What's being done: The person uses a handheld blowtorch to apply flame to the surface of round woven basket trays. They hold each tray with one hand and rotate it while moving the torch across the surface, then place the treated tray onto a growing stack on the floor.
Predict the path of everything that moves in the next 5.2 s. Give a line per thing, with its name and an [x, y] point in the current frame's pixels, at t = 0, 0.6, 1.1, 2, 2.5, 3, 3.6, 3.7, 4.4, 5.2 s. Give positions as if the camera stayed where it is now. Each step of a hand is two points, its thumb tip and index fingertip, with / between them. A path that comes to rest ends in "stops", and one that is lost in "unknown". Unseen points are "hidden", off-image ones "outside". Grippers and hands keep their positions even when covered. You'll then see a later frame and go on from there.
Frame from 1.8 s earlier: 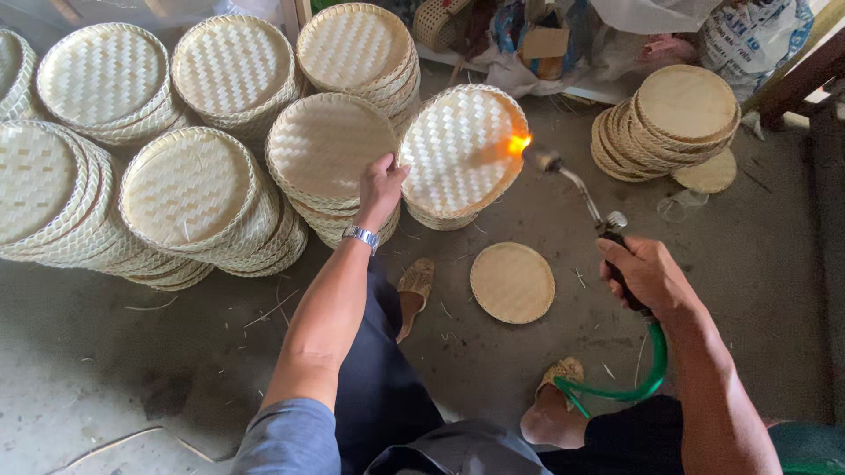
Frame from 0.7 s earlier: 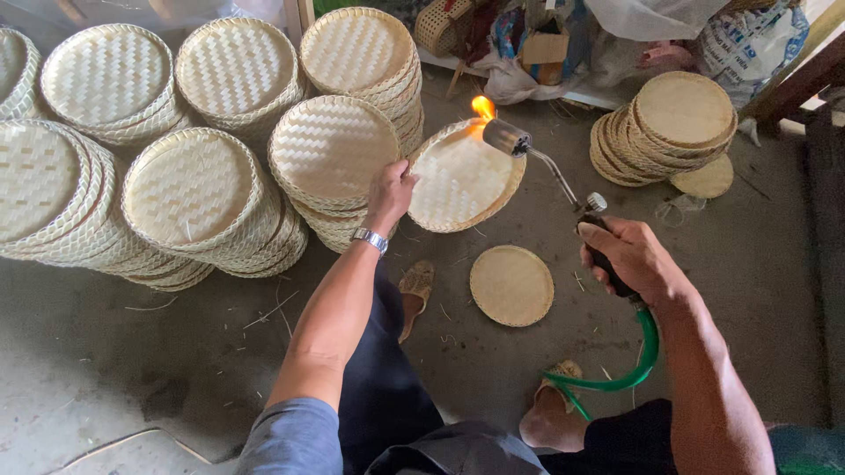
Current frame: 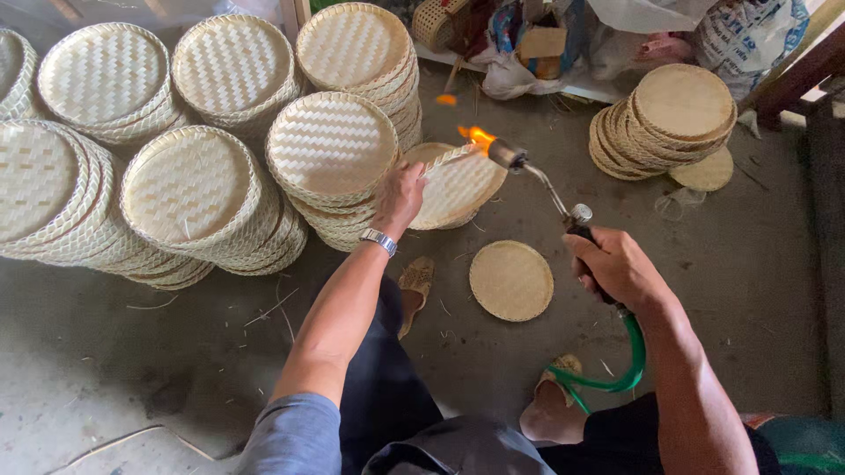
round woven bamboo tray: [453, 186] [467, 188] [473, 141] [545, 259] [524, 278] [498, 230] [483, 209] [484, 201] [494, 191] [488, 188]
blowtorch with green hose: [570, 220] [566, 226] [619, 262] [648, 243] [641, 250] [572, 275] [605, 272] [612, 284] [595, 248] [611, 256]
left hand: [425, 181]/[421, 172] [431, 182]/[420, 181] [427, 185]/[426, 179] [478, 210]/[470, 189] [470, 229]/[467, 228] [450, 227]/[452, 209] [433, 217]/[433, 199] [432, 215]/[432, 199] [437, 209]/[436, 190] [432, 204]/[431, 184]
right hand: [569, 238]/[579, 268] [567, 247]/[574, 277] [606, 288]/[603, 306] [623, 279]/[631, 278] [623, 269]/[624, 285] [571, 294]/[572, 317] [600, 288]/[602, 315] [604, 296]/[608, 324] [596, 270]/[601, 297] [607, 277]/[610, 305]

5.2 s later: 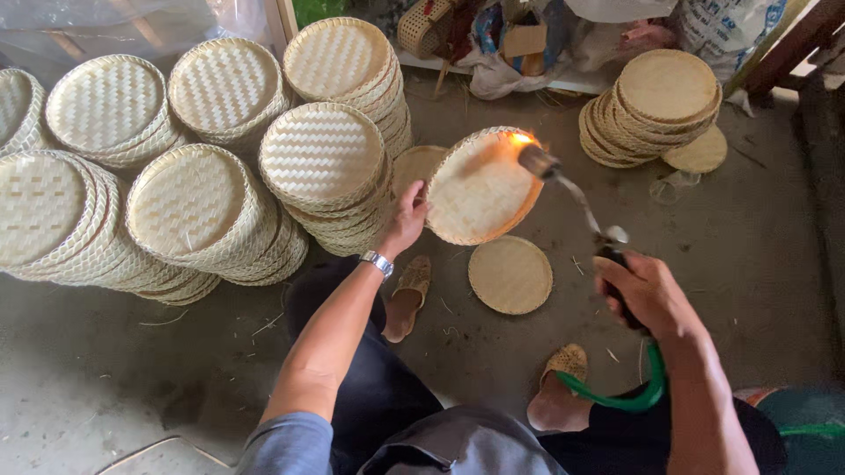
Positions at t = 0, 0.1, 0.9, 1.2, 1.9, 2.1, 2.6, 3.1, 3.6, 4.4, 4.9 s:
round woven bamboo tray: [483, 186] [493, 190] [486, 171] [482, 159] [483, 153] [479, 147] [472, 149] [505, 199] [479, 231] [480, 212] [450, 168]
blowtorch with green hose: [602, 241] [572, 239] [631, 245] [626, 248] [623, 282] [627, 270] [623, 260] [603, 233] [641, 296] [570, 283] [571, 297]
left hand: [430, 205]/[428, 186] [438, 208]/[436, 188] [429, 199]/[429, 187] [428, 196]/[428, 183] [426, 193]/[425, 178] [428, 193]/[429, 183] [426, 198]/[399, 172] [456, 222]/[455, 189] [471, 231]/[468, 229] [442, 207]/[449, 203] [397, 182]/[403, 175]
right hand: [599, 262]/[605, 290] [582, 261]/[588, 288] [628, 263]/[633, 293] [624, 267]/[629, 297] [627, 297]/[629, 326] [626, 293]/[628, 322] [623, 281]/[624, 308] [605, 252]/[608, 280] [637, 315]/[636, 338] [567, 304]/[574, 329] [573, 324]/[578, 350]

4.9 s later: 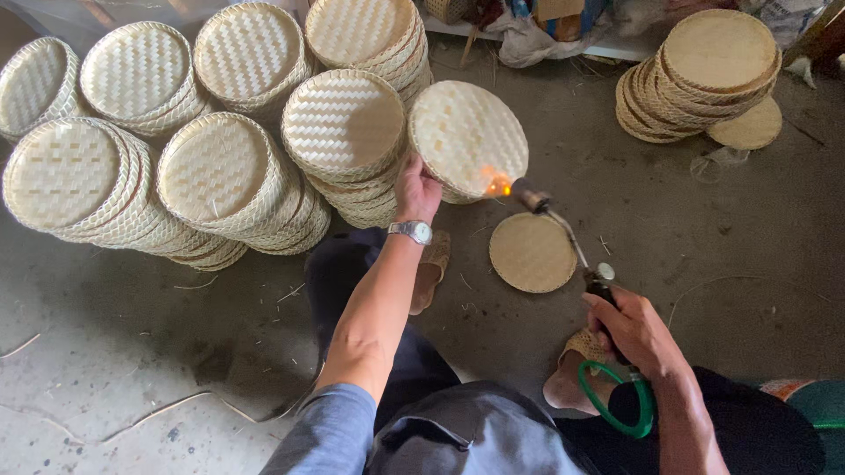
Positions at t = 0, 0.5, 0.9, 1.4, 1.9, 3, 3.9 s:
round woven bamboo tray: [469, 139] [467, 125] [470, 123] [475, 138] [478, 161] [504, 188] [462, 152]
blowtorch with green hose: [589, 273] [609, 268] [630, 260] [643, 249] [645, 241] [607, 256] [655, 220]
left hand: [413, 153]/[420, 146] [400, 147]/[402, 135] [394, 135]/[403, 124] [400, 130]/[407, 122] [417, 142]/[423, 138] [470, 171]/[479, 170] [467, 207]/[439, 185]
right hand: [589, 301]/[594, 328] [609, 291]/[614, 320] [627, 280]/[629, 308] [644, 270]/[638, 294] [646, 261]/[644, 291] [614, 277]/[619, 305] [656, 237]/[658, 259]

